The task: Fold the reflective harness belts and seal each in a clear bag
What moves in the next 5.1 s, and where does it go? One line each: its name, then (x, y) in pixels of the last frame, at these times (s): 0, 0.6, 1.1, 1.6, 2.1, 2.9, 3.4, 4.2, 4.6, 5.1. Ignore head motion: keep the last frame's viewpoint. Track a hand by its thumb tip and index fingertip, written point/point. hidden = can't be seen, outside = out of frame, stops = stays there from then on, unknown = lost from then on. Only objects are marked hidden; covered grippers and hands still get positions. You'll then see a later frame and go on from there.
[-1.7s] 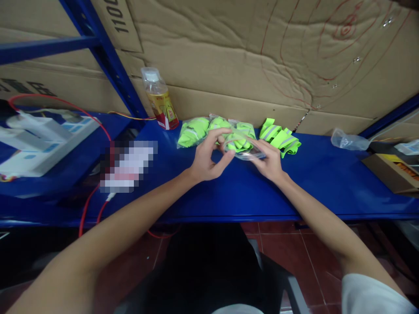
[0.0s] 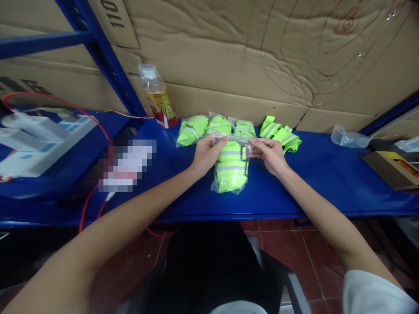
neon reflective belt in clear bag: (231, 165) (232, 165) (236, 167) (237, 169) (239, 172) (242, 178) (246, 181) (246, 171) (249, 168) (237, 114)
left hand: (229, 138)/(226, 142) (229, 137)/(227, 143) (233, 140)/(231, 143) (232, 137)/(233, 144) (232, 139)/(233, 146) (240, 151)/(235, 150) (241, 154)/(236, 158) (239, 147)/(225, 156) (234, 140)/(223, 153) (212, 123)/(209, 121)
right hand: (249, 139)/(249, 144) (250, 139)/(250, 144) (248, 142)/(250, 143) (248, 143)/(249, 143) (245, 147)/(246, 145) (240, 153)/(241, 150) (240, 154)/(241, 152) (244, 142)/(239, 153) (251, 167)/(241, 158) (253, 136)/(256, 120)

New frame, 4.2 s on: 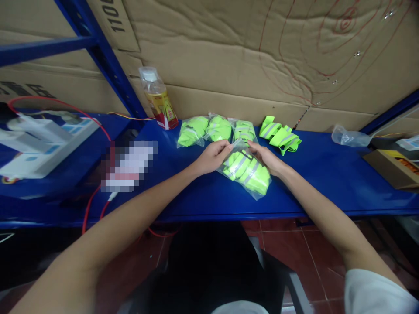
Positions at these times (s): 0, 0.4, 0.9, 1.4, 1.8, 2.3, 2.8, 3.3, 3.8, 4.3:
neon reflective belt in clear bag: (246, 170) (248, 167) (236, 115) stops
empty clear plastic bag: (350, 138) (350, 138) (350, 138) (350, 138) (349, 136) (326, 146) stops
neon reflective harness belt: (280, 135) (280, 135) (280, 135) (280, 135) (280, 135) (276, 132) (285, 114) (238, 169) (241, 168) (255, 159)
left hand: (238, 147)/(225, 156) (234, 140)/(223, 153) (211, 123)/(210, 121) (233, 154)/(236, 146) (229, 150)/(232, 142) (232, 152)/(235, 146) (232, 147)/(234, 143) (231, 155)/(232, 138) (232, 156)/(235, 144) (247, 187)/(253, 147)
right hand: (244, 142)/(239, 153) (251, 167)/(241, 158) (253, 135)/(255, 120) (323, 138)/(327, 134) (327, 140)/(333, 138) (271, 141)/(278, 131) (294, 118)/(289, 117) (243, 155)/(244, 145) (239, 166)/(242, 158) (271, 125)/(253, 139)

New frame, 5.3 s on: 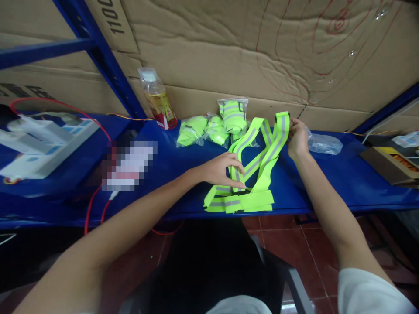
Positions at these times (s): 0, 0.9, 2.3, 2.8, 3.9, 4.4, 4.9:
neon reflective harness belt: (252, 169) (247, 188) (255, 167) (255, 165) (244, 190) (239, 181) hidden
left hand: (244, 190)/(243, 177) (243, 184)/(242, 177) (241, 154)/(232, 162) (240, 150)/(235, 146) (231, 140)/(229, 131) (202, 113)/(203, 105) outside/(354, 8)
right hand: (294, 123)/(290, 120) (282, 264)/(267, 246) (240, 144)/(244, 137) (219, 226)/(213, 192) (233, 231)/(231, 227) (271, 203)/(261, 203) unknown

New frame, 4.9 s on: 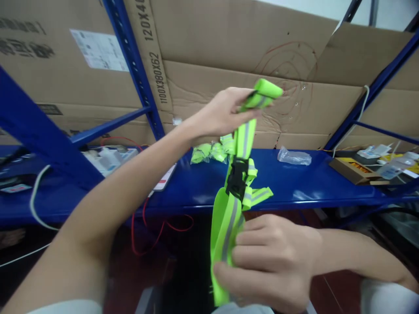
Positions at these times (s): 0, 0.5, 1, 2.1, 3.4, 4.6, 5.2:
neon reflective harness belt: (238, 181) (251, 160) (233, 192) (229, 188) (230, 184) (231, 178) (228, 180)
left hand: (251, 104)/(257, 108) (294, 127)/(302, 121) (246, 150)/(245, 144) (221, 168)/(218, 167) (211, 159)/(209, 159) (215, 151)/(207, 140) (218, 146)/(219, 144)

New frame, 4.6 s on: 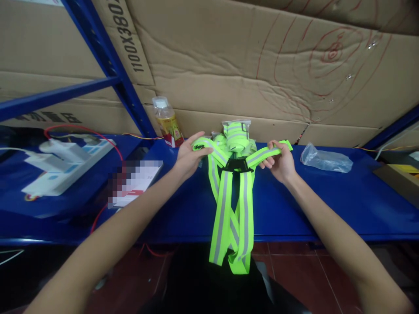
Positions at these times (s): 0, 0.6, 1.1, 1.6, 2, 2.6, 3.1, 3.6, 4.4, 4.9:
neon reflective harness belt: (236, 194) (232, 197) (228, 200) (232, 205) (232, 206) (229, 208) (229, 208) (231, 209) stops
left hand: (215, 152)/(205, 133) (219, 146)/(222, 140) (217, 147)/(218, 147) (229, 174)/(236, 152) (236, 191)/(238, 165) (228, 189)/(228, 176) (233, 184)/(231, 187) (238, 178)/(227, 184) (224, 179)/(220, 179) (226, 178)/(222, 179)
right hand: (272, 141)/(271, 149) (255, 149)/(259, 154) (257, 152)/(265, 159) (232, 181)/(238, 165) (236, 184)/(236, 171) (238, 187)/(242, 180) (235, 176)/(239, 169) (229, 186)/(230, 178) (239, 175)/(237, 171) (238, 174)/(238, 162)

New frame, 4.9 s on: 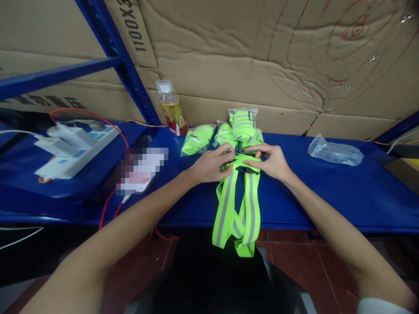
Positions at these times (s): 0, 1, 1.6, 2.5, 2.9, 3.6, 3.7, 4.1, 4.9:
neon reflective harness belt: (238, 196) (241, 196) (242, 197) (241, 193) (241, 191) (241, 186) (244, 186) (245, 185) (242, 182)
left hand: (231, 166)/(227, 167) (232, 164)/(237, 161) (237, 165)/(239, 150) (233, 174)/(235, 162) (236, 172)/(229, 154) (235, 164)/(234, 153) (237, 168)/(238, 149) (240, 161)/(239, 153) (234, 172)/(240, 159)
right hand: (244, 162)/(244, 151) (241, 164)/(248, 164) (241, 164)/(242, 157) (241, 172)/(246, 159) (242, 170)/(249, 155) (242, 163)/(252, 152) (242, 163)/(251, 154) (244, 163)/(246, 157) (244, 179)/(242, 161)

